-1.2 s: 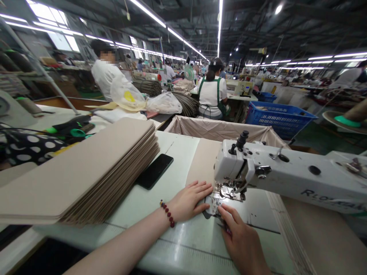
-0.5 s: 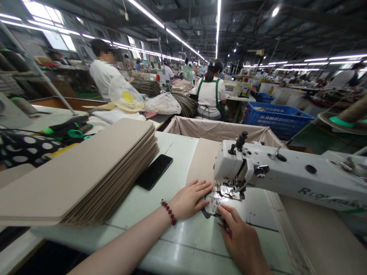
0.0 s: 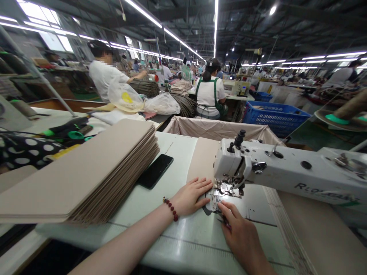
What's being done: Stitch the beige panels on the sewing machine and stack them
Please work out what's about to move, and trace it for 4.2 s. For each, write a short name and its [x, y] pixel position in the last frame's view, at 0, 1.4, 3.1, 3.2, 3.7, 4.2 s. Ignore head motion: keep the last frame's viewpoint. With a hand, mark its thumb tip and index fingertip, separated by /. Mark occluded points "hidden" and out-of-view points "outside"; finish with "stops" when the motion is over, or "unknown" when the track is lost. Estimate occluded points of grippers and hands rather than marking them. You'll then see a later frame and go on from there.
beige panel: [203, 163] [183, 234] [93, 158] stops
beige panel: [320, 233] [320, 233] [320, 233] [320, 233] [323, 218] [203, 270]
thread snips: [225, 221] outside outside outside outside hidden
left hand: [210, 202]/[216, 185] [176, 237]/[196, 227] [90, 131]/[81, 139] [97, 139]/[85, 146] [152, 194]/[157, 170] outside/[227, 243]
right hand: [229, 223]/[218, 204] outside outside/[331, 259] outside/[329, 261] outside outside

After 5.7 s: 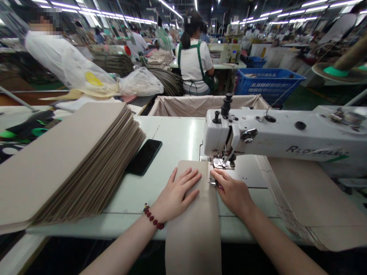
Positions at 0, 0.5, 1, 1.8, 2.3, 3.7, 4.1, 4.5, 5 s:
beige panel: [193, 218] [192, 208] [193, 188] [195, 162] [193, 151] [193, 143] [184, 175] [170, 217] [187, 216]
thread snips: [216, 184] [216, 184] [216, 184] [217, 185] [215, 185] [217, 183] [218, 183] [252, 222] [254, 254]
left hand: [197, 191]/[202, 174] [197, 191]/[203, 175] [197, 192]/[203, 177] [197, 193]/[204, 178] [202, 193]/[207, 177] [204, 179]/[206, 161] [191, 170]/[189, 162] [165, 213]/[184, 199] [182, 210]/[200, 201]
right hand: [221, 185]/[211, 171] [222, 185]/[211, 171] [222, 185]/[211, 171] [222, 185]/[211, 171] [221, 185]/[211, 171] [219, 183]/[213, 173] [221, 185]/[213, 173] [244, 222]/[245, 221] [249, 257]/[251, 259]

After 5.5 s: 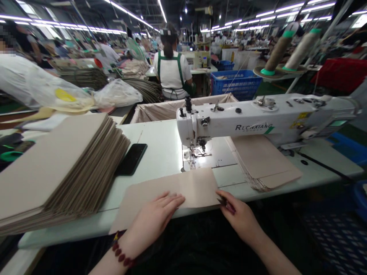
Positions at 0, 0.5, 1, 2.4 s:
beige panel: [166, 199] outside outside outside
thread snips: [226, 203] [220, 236] [219, 241] [271, 207]
left hand: [174, 210]/[186, 200] [194, 249]/[186, 239] [189, 258]/[190, 257] [150, 260]/[139, 261]
right hand: [222, 206]/[218, 195] [201, 248]/[199, 247] [219, 251]/[222, 250] [256, 211]/[252, 212]

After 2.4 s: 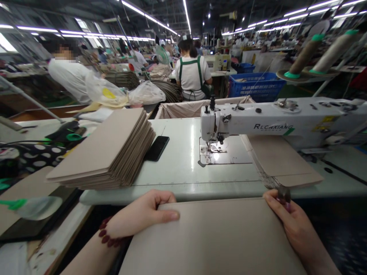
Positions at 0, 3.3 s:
beige panel: [212, 241] [106, 140]
beige panel: [282, 160] [202, 191]
left hand: [179, 215]/[169, 217] [212, 194]/[216, 175]

